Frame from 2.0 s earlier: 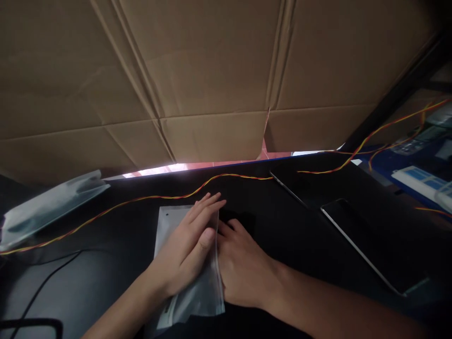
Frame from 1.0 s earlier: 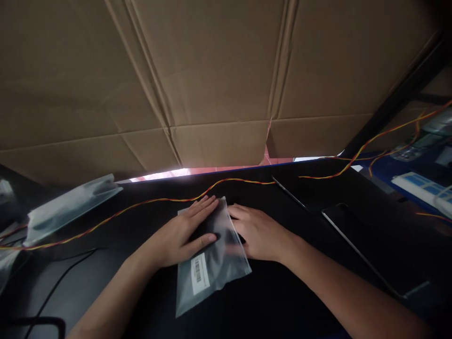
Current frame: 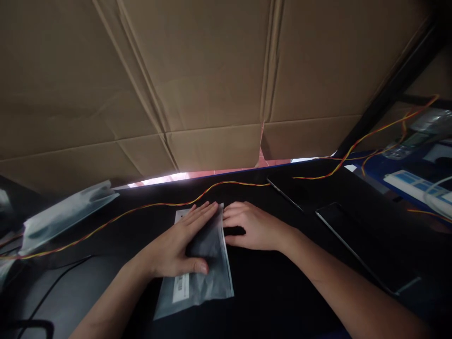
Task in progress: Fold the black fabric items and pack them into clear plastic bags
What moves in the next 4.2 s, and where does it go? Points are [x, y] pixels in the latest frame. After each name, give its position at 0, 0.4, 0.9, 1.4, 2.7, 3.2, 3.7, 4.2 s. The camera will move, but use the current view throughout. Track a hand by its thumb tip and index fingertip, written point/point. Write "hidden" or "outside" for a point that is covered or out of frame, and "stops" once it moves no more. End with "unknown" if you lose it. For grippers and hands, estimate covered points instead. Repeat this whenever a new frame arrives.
clear plastic zip bag with barcode label: [196, 264] [193, 270] [189, 266] [192, 268] [190, 268] [195, 279] [189, 283] [189, 285]
black fabric item: [208, 252] [203, 257] [202, 250] [202, 256] [199, 255] [200, 273] [198, 280] [199, 280]
left hand: [207, 279]/[216, 209] [207, 295]/[220, 211] [202, 281]/[215, 208] [206, 288]/[218, 210] [209, 268]/[217, 209] [212, 232]/[220, 224] [218, 230]/[217, 234] [212, 223]/[205, 233]
right hand: [220, 243]/[212, 237] [206, 253]/[206, 249] [222, 245]/[224, 227] [208, 253]/[209, 236] [205, 250]/[214, 233] [223, 219]/[224, 221] [214, 244]/[215, 227] [211, 229]/[220, 237]

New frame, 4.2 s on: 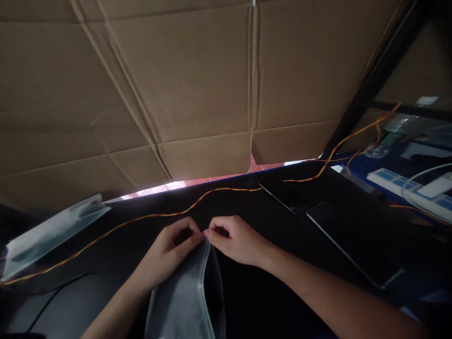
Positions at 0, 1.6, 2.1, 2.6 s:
clear plastic zip bag with barcode label: [186, 297] [61, 306] stops
black fabric item: [196, 290] [68, 300] stops
right hand: [204, 236]/[214, 244] [230, 222]/[234, 226] [224, 241]/[223, 210] unknown

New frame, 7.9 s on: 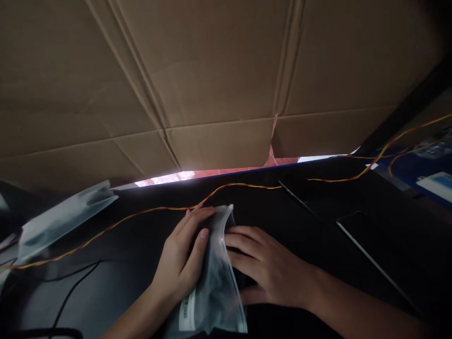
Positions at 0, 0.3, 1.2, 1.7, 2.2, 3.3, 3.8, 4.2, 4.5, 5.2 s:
clear plastic zip bag with barcode label: [210, 278] [213, 300] [114, 300] [80, 284] stops
black fabric item: [220, 273] [225, 286] [258, 251] [236, 260] [225, 264] [231, 257] [230, 254] [250, 259] [247, 252] [240, 264]
left hand: [207, 231]/[216, 213] [234, 279]/[235, 222] [146, 250]/[123, 256] [233, 280]/[220, 289] [175, 243]/[152, 268] [212, 249]/[204, 206] [209, 257]/[211, 229] outside/[210, 220] [220, 299]/[237, 263] [189, 271]/[209, 221]
right hand: [225, 308]/[216, 256] [228, 266]/[227, 261] [263, 250]/[268, 244] [248, 261]/[242, 248] [254, 253]/[250, 250] [251, 262]/[242, 248] [254, 258]/[248, 252] [247, 267]/[240, 210] [261, 231]/[253, 209] [265, 265]/[243, 246]

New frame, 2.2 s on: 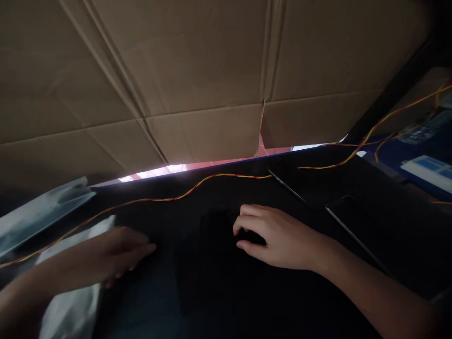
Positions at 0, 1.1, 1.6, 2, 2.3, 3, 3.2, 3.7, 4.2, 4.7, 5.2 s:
black fabric item: [210, 256] [214, 247] [214, 245] [233, 247] [233, 242] [220, 252] [249, 236] [231, 268] [248, 277] [246, 276] [240, 273]
left hand: [157, 238]/[132, 265] [193, 240]/[187, 196] [192, 249]/[194, 220] outside/[189, 208] [205, 293]/[223, 254] [156, 262]/[188, 209] [210, 263]/[219, 225] [195, 266]/[198, 275] [185, 233]/[184, 240] [199, 271]/[199, 276] [176, 310]/[187, 238]
right hand: [242, 243]/[238, 240] [235, 250]/[226, 236] [240, 247]/[233, 241] [230, 256]/[224, 198] [247, 218]/[239, 197] [249, 253]/[223, 233] [274, 209]/[265, 193] [279, 261]/[270, 248] [335, 272]/[329, 245] [316, 287]/[294, 272] [311, 286]/[304, 273]

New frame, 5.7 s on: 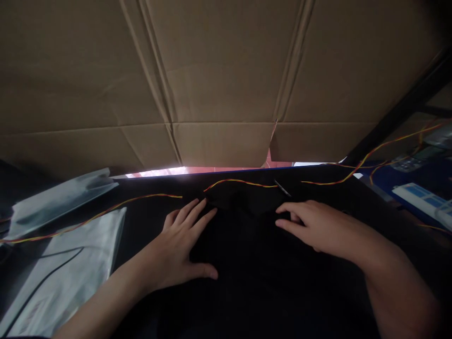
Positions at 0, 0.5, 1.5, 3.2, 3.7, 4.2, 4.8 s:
black fabric item: [244, 259] [240, 257] [250, 261] [226, 278] [233, 285] [240, 278] [254, 270]
left hand: [218, 272]/[217, 211] [218, 249]/[224, 213] [207, 236]/[214, 206] [188, 227]/[197, 224] unknown
right hand: [279, 222]/[277, 222] [254, 227]/[247, 224] [297, 221]/[297, 213] [249, 207]/[245, 207] [322, 318]/[303, 300] [299, 260]/[290, 255] [314, 254]/[324, 251]

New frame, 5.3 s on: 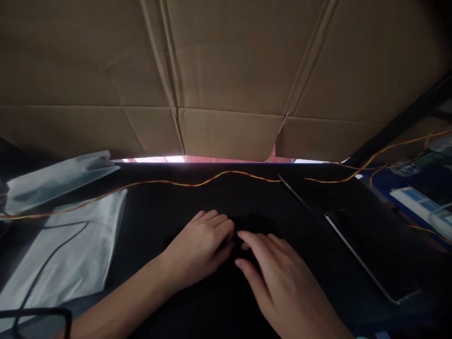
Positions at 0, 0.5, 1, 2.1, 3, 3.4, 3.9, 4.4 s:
clear plastic zip bag with barcode label: [71, 250] [71, 250] [71, 250] [71, 250] [218, 235] [225, 233] [197, 230] [193, 228]
black fabric item: [237, 259] [248, 254] [248, 250] [243, 246] [255, 255] stops
left hand: [230, 238]/[227, 244] [235, 251]/[243, 242] [223, 216]/[225, 222] [124, 233]/[119, 217] [232, 226]/[239, 236] [219, 235]/[241, 240] [172, 200]/[181, 214] [184, 208]/[189, 218]
right hand: [244, 261]/[234, 246] [269, 247]/[276, 240] [281, 232]/[281, 219] [238, 256]/[241, 245] [240, 222]/[238, 225] [247, 220]/[241, 227] [251, 221]/[243, 233] [259, 279]/[238, 247]

